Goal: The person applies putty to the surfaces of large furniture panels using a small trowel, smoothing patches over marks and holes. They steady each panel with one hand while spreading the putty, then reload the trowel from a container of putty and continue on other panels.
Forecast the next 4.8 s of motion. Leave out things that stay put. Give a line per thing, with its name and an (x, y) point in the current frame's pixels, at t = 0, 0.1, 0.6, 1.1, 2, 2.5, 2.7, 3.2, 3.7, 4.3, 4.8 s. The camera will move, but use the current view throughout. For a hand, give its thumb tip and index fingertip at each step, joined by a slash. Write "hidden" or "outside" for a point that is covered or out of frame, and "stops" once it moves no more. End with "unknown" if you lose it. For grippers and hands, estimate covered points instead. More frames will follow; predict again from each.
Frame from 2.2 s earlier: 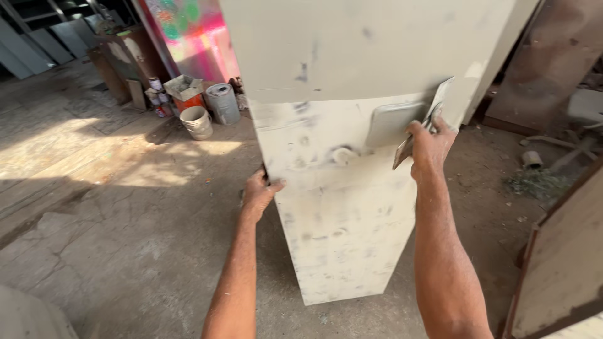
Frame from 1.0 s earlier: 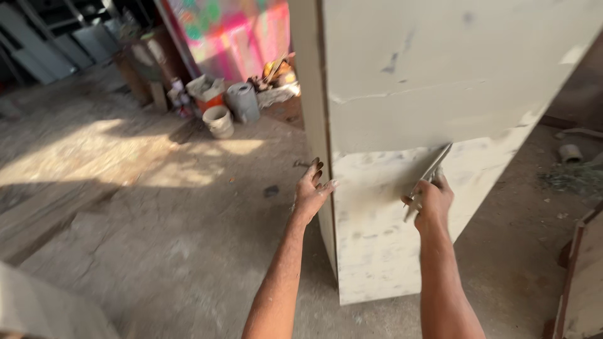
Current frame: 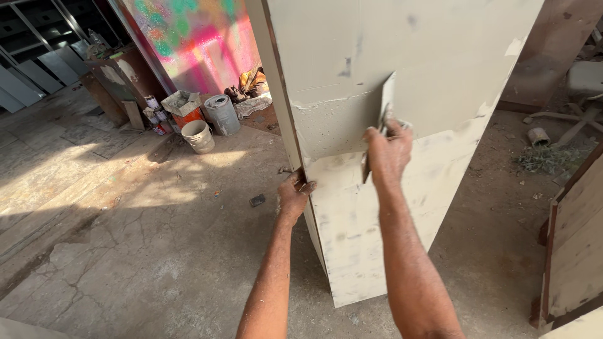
wide metal putty trowel: (383, 119) (360, 124) (284, 149) (358, 225) (366, 207) (463, 159) (383, 82) (328, 39) (318, 37) (390, 23) (451, 177)
left hand: (317, 183)/(307, 164) (317, 181)/(308, 162) (319, 190)/(318, 185) (363, 248)/(366, 262) (367, 230)/(377, 234) (318, 192)/(335, 204) (283, 168)/(295, 160) (285, 148)/(303, 150) (290, 150)/(307, 152) (292, 150)/(309, 153) (286, 153)/(299, 156)
right hand: (369, 136)/(386, 124) (346, 142)/(362, 128) (278, 172)/(292, 154) (366, 238)/(367, 214) (382, 207)/(392, 207) (439, 179)/(460, 137) (405, 125)/(361, 124) (358, 86)/(323, 86) (354, 83)/(316, 83) (424, 70)/(379, 68) (451, 200)/(433, 187)

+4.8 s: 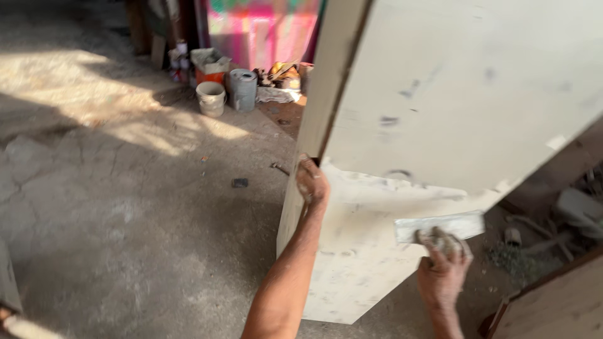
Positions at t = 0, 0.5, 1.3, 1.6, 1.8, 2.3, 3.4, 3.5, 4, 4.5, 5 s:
wide metal putty trowel: (440, 235) (443, 204) (473, 218) (462, 208) (427, 209) (348, 202) (453, 231) (474, 220) (418, 201) (350, 199) (305, 195)
left hand: (304, 151)/(312, 159) (296, 164)/(301, 156) (305, 126)/(306, 125) (307, 122)/(300, 124) (308, 117)/(306, 119) (301, 111)/(303, 118) (297, 122)/(303, 130) (298, 123)/(299, 129) (306, 118)/(291, 119) (312, 121)/(314, 134) (331, 121)/(318, 117)
right hand: (432, 256)/(420, 237) (420, 217)/(424, 194) (456, 229)/(471, 214) (441, 214)/(462, 210) (408, 216)/(432, 209) (324, 197)/(347, 196) (434, 233)/(455, 230) (456, 224)/(478, 218) (401, 212)/(417, 204) (332, 208)/(349, 197) (289, 211)/(303, 198)

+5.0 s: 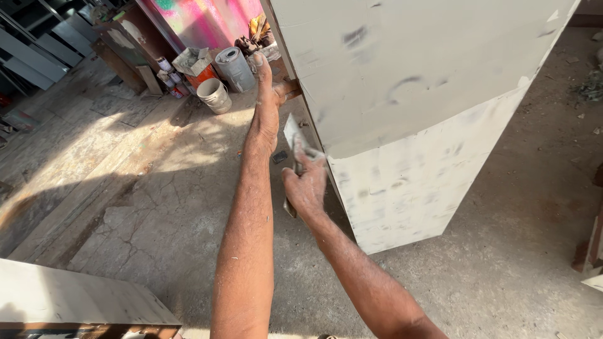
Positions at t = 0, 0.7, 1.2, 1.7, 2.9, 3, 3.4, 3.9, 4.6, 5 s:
wide metal putty trowel: (296, 153) (489, 127) (459, 137) (366, 168) (482, 149) (508, 126) (466, 125) (349, 176) (415, 221) (444, 171)
left hand: (257, 68)/(263, 66) (285, 137)/(297, 128) (281, 128)/(282, 130) (277, 129)/(274, 134) (272, 132)/(298, 134) (275, 129)/(298, 131) (285, 121)/(300, 128) (286, 123)/(295, 126) (301, 192)/(303, 182) (345, 194)/(332, 183)
right hand: (286, 177)/(298, 155) (473, 142)/(480, 124) (441, 144)/(460, 132) (346, 168)/(364, 166) (464, 158)/(493, 144) (485, 135)/(503, 119) (457, 142)/(471, 120) (342, 186)/(353, 173) (412, 241)/(419, 211) (438, 187)/(429, 170)

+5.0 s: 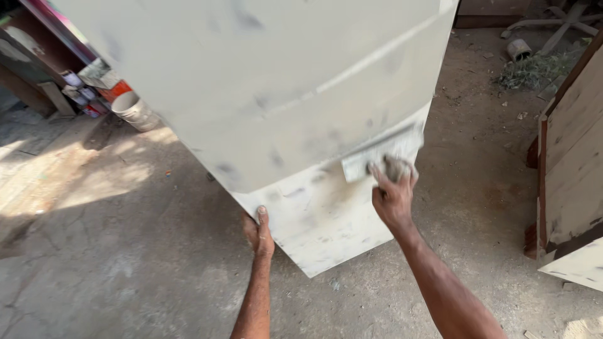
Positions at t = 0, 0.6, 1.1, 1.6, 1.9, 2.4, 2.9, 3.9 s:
wide metal putty trowel: (384, 160) (377, 182) (393, 139) (407, 113) (355, 130) (259, 174) (303, 233) (252, 172)
left hand: (262, 203)/(248, 190) (261, 196)/(244, 187) (278, 210)/(263, 198) (280, 214)/(260, 200) (281, 216)/(265, 201) (278, 219)/(267, 206) (278, 218)/(268, 204) (277, 213)/(256, 198)
right hand: (381, 182)/(367, 159) (374, 202)/(369, 179) (392, 147)/(393, 131) (394, 123)/(397, 108) (342, 141)/(365, 120) (230, 182)/(259, 160) (326, 245)/(308, 223) (283, 195)/(262, 193)

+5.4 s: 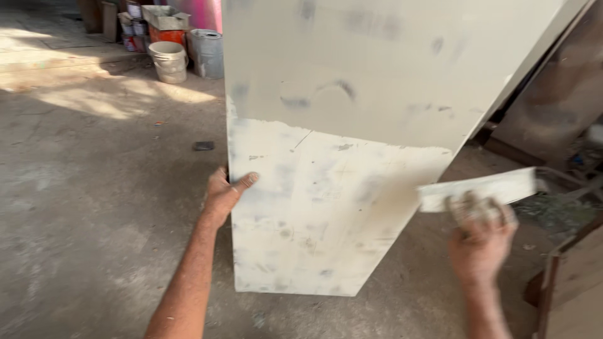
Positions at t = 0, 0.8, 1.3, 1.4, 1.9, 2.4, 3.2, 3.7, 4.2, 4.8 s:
wide metal putty trowel: (477, 198) (423, 201) (435, 178) (423, 174) (313, 167) (228, 154) (326, 183) (271, 147) (341, 168) (464, 191)
left hand: (258, 173)/(247, 163) (255, 188)/(249, 175) (256, 199)/(251, 185) (255, 202)/(250, 188) (255, 207)/(249, 178) (251, 199)/(243, 176) (258, 193)/(244, 167) (257, 194)/(241, 169) (257, 198)/(245, 173) (252, 201)/(247, 184)
right hand: (470, 219)/(450, 197) (404, 205)/(438, 193) (416, 185)/(434, 173) (398, 182)/(428, 177) (280, 165)/(319, 162) (183, 148)/(233, 139) (326, 214)/(301, 191) (284, 188)/(264, 167) (350, 213)/(326, 188) (468, 224)/(442, 206)

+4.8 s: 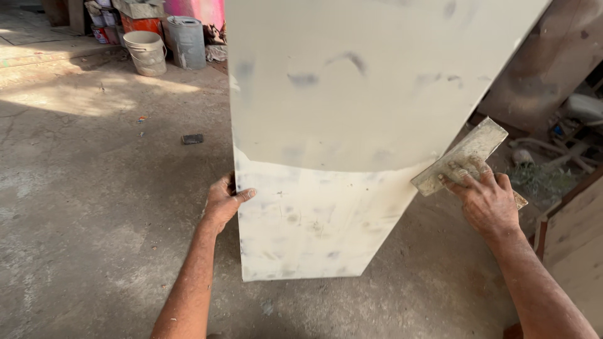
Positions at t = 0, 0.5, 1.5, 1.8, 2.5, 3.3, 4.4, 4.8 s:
wide metal putty trowel: (464, 164) (385, 198) (390, 205) (411, 191) (321, 198) (218, 199) (394, 190) (290, 194)
left hand: (258, 189)/(250, 172) (253, 191)/(245, 173) (236, 145)/(230, 135) (222, 129)/(221, 129) (212, 116)/(224, 120) (219, 117)/(226, 113) (211, 121)/(222, 123) (208, 116)/(228, 119)
right hand: (470, 195)/(444, 179) (372, 214)/(364, 194) (380, 214)/(395, 200) (396, 199)/(416, 192) (302, 195)/(327, 196) (191, 199)/(221, 187) (378, 202)/(391, 191) (277, 207)/(293, 197)

